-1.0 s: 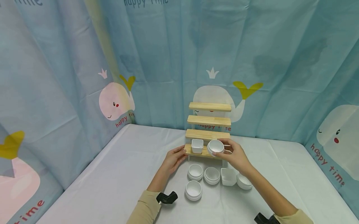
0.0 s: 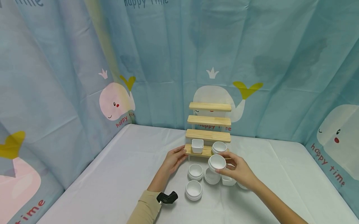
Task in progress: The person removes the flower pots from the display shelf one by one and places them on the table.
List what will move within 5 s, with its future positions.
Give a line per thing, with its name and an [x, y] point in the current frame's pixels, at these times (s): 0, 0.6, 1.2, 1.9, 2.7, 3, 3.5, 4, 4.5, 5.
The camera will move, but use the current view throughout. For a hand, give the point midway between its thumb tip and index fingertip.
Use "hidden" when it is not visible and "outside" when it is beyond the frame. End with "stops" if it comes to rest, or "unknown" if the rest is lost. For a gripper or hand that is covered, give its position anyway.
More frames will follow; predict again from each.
round white flower pot: [217, 164] [217, 175] [217, 186] [215, 192] stops
right hand: [214, 163] [214, 176] [213, 186] [212, 194] [210, 195] [210, 195] [212, 191] [213, 184] [211, 174] [209, 165]

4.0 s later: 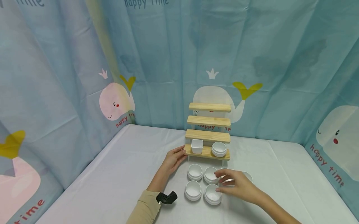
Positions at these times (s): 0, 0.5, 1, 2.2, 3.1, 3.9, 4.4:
right hand: [213, 184] [210, 174] [208, 165] [199, 152] [196, 147] stops

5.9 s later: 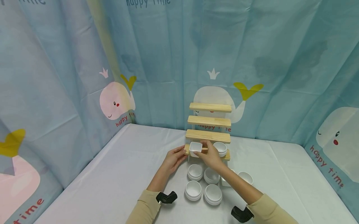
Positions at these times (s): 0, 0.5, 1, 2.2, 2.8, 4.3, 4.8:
square white flower pot: [196, 149] [196, 154] [198, 161] [208, 169] [217, 172] [233, 190] [232, 195]
right hand: [194, 148] [194, 153] [196, 160] [206, 168] [216, 172] [232, 191] [231, 196]

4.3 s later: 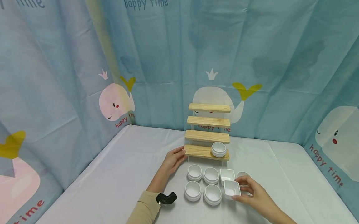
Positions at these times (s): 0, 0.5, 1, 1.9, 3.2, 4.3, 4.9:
right hand: [231, 191] [231, 196] [231, 196] [234, 187] [232, 167] [225, 156] [221, 150]

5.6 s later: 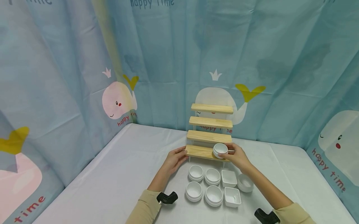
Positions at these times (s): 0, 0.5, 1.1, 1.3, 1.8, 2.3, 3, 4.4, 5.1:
round white flower pot: [220, 151] [220, 150] [221, 151] [222, 153] [226, 156] [229, 161] [237, 170] [252, 194] [252, 200]
right hand: [219, 151] [218, 151] [219, 151] [220, 152] [223, 156] [227, 162] [235, 170] [252, 194] [251, 202]

